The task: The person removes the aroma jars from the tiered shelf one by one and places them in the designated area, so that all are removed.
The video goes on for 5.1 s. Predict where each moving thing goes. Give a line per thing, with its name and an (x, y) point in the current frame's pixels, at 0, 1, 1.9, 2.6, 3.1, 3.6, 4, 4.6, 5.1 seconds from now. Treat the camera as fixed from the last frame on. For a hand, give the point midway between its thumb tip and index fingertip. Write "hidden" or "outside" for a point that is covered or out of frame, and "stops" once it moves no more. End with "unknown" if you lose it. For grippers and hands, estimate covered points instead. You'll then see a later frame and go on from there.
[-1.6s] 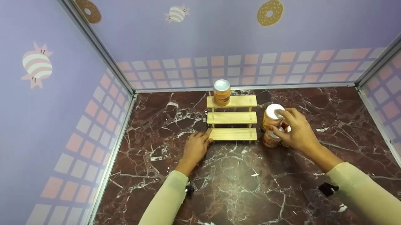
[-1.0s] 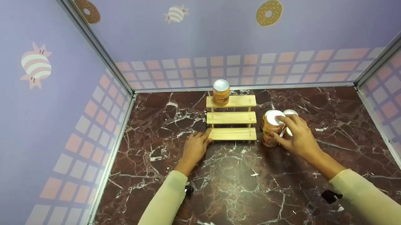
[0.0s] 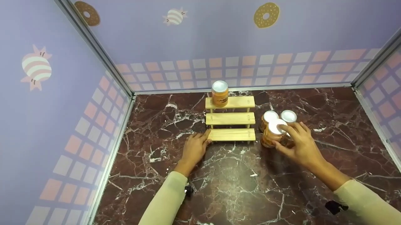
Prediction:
orange can with silver top: (275, 133) (277, 137) (278, 141) (277, 147) (275, 150) (274, 151) stops
right hand: (275, 132) (276, 138) (277, 141) (276, 147) (275, 149) (273, 151) stops

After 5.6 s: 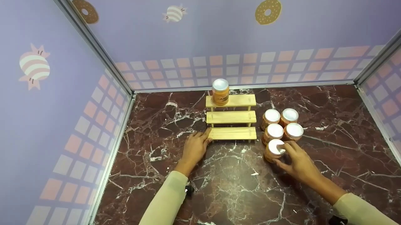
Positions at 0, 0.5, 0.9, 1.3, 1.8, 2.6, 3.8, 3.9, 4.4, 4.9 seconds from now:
right hand: (275, 152) (275, 152) (276, 152) (274, 150) (274, 147) (272, 136) (253, 122) (252, 121) (248, 115) (242, 110)

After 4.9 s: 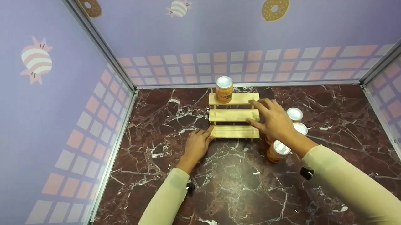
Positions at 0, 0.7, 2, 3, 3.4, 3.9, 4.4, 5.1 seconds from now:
right hand: (246, 108) (238, 102) (229, 94) (222, 90) (221, 90) stops

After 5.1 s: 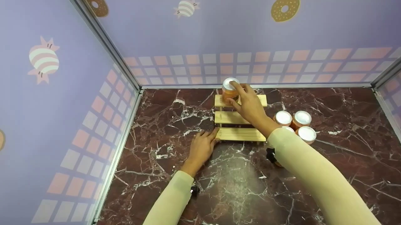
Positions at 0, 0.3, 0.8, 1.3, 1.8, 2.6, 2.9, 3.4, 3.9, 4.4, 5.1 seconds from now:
orange can with silver top: (231, 91) (231, 90) (231, 91) (236, 90) (238, 91) (245, 96) (250, 99) (257, 102) (268, 106) (275, 109) (286, 114)
right hand: (227, 89) (227, 89) (227, 90) (232, 90) (234, 91) (242, 95) (246, 98) (254, 101) (265, 106) (272, 110) (284, 113)

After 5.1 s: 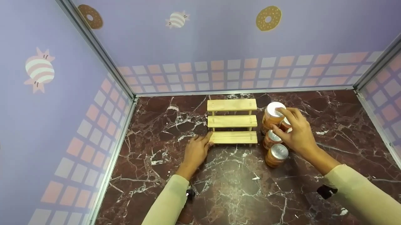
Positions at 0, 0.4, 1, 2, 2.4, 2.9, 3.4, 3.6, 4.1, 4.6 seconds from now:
orange can with silver top: (274, 116) (280, 118) (288, 122) (300, 131) (302, 136) (303, 141) (301, 147) (300, 149) (298, 152) (297, 154)
right hand: (273, 115) (278, 118) (287, 122) (299, 130) (301, 136) (303, 142) (301, 147) (299, 148) (297, 151) (295, 153)

